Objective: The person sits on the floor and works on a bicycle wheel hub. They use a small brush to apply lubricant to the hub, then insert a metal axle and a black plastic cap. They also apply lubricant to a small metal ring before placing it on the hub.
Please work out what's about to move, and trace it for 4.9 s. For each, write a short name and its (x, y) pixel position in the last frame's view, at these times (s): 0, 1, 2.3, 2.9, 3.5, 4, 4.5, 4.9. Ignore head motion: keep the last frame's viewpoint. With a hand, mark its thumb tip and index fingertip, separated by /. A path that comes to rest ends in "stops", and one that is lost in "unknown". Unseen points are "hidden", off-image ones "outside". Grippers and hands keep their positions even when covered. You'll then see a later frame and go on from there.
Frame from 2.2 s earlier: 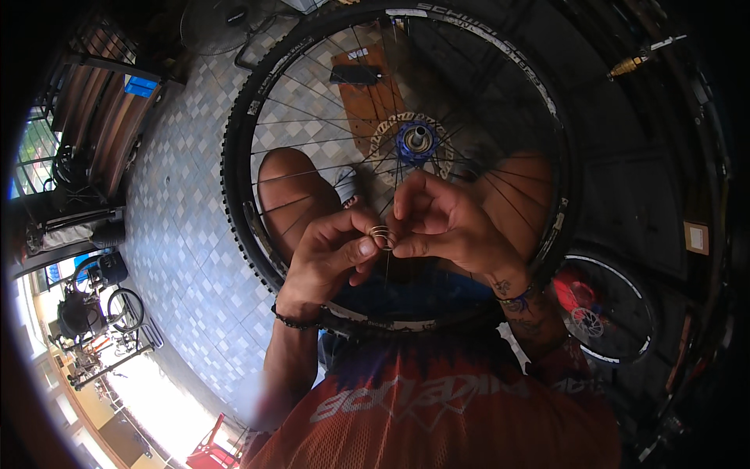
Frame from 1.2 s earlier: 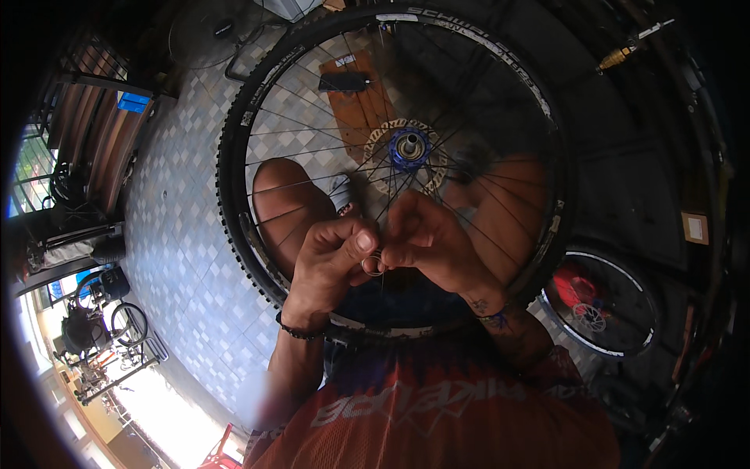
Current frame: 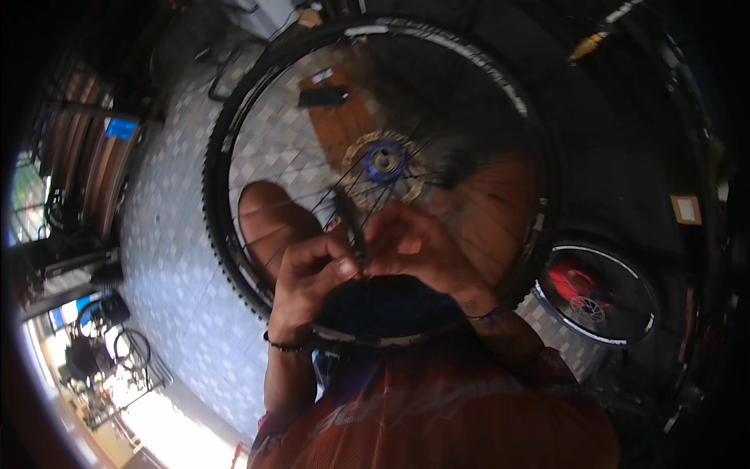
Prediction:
small metal spring ring: (361, 265) hidden (410, 235) (371, 238) (364, 239) (362, 234) (361, 233) (377, 229)
yellow lubricant squeeze bottle: hidden hidden (239, 225) (261, 210) (274, 235) (281, 234) (275, 237) (278, 226)
left hand: (350, 262)/(350, 272) (700, 162)/(702, 161) (185, 202)/(205, 175) (198, 173)/(211, 152) (140, 186)/(197, 172) (135, 181)/(209, 186) (132, 175)/(192, 220) (134, 165)/(200, 200)
right hand: (370, 272)/(367, 237) (459, 247)/(474, 228) (416, 244)/(427, 217) (379, 244)/(388, 215) (370, 251)/(385, 223) (368, 251)/(381, 222) (369, 250)/(382, 220) (385, 247)/(399, 213)

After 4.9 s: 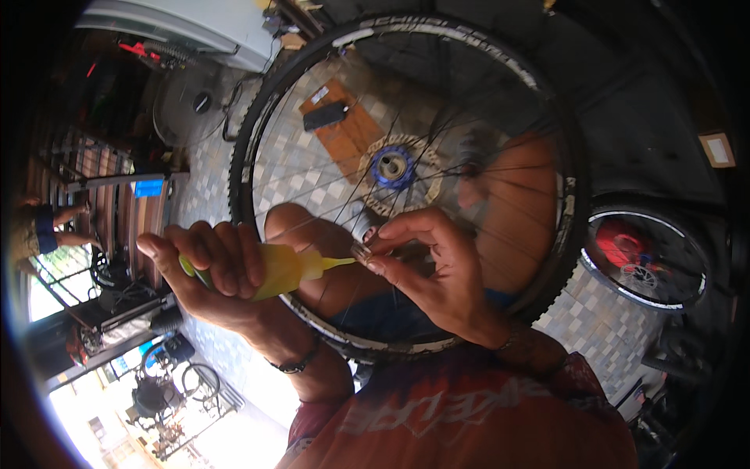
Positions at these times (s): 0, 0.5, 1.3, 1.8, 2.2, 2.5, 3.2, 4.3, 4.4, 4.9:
small metal spring ring: (362, 253) (399, 233) (453, 204) (422, 236) (419, 220) (413, 218) (412, 230) (423, 229) stops
right hand: (374, 269)/(382, 234) (494, 219)/(507, 193) (466, 220)/(482, 185) (440, 243)/(441, 200) (437, 232)/(442, 192) (426, 234)/(437, 191) (424, 235)/(434, 198) (428, 238)/(439, 202) stops

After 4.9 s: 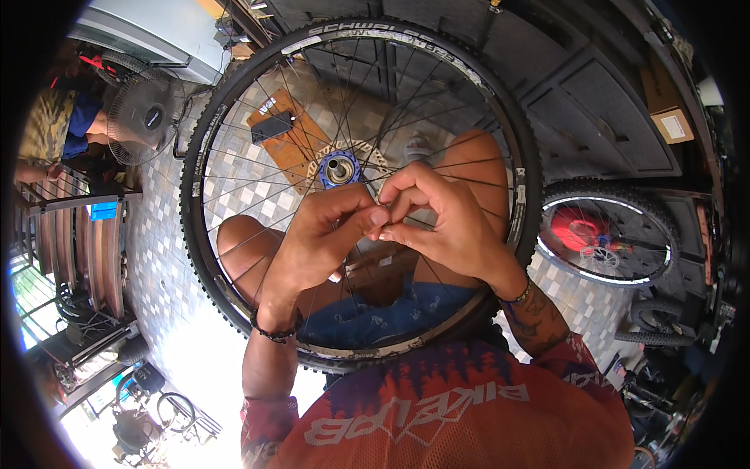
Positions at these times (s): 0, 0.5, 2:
small metal spring ring: (381, 227) (376, 217) (363, 228)
left hand: (377, 214)/(376, 227) (367, 216)/(367, 222) (352, 221)/(362, 232)
right hand: (389, 234)/(390, 200) (383, 224)/(392, 190) (365, 223)/(369, 190)

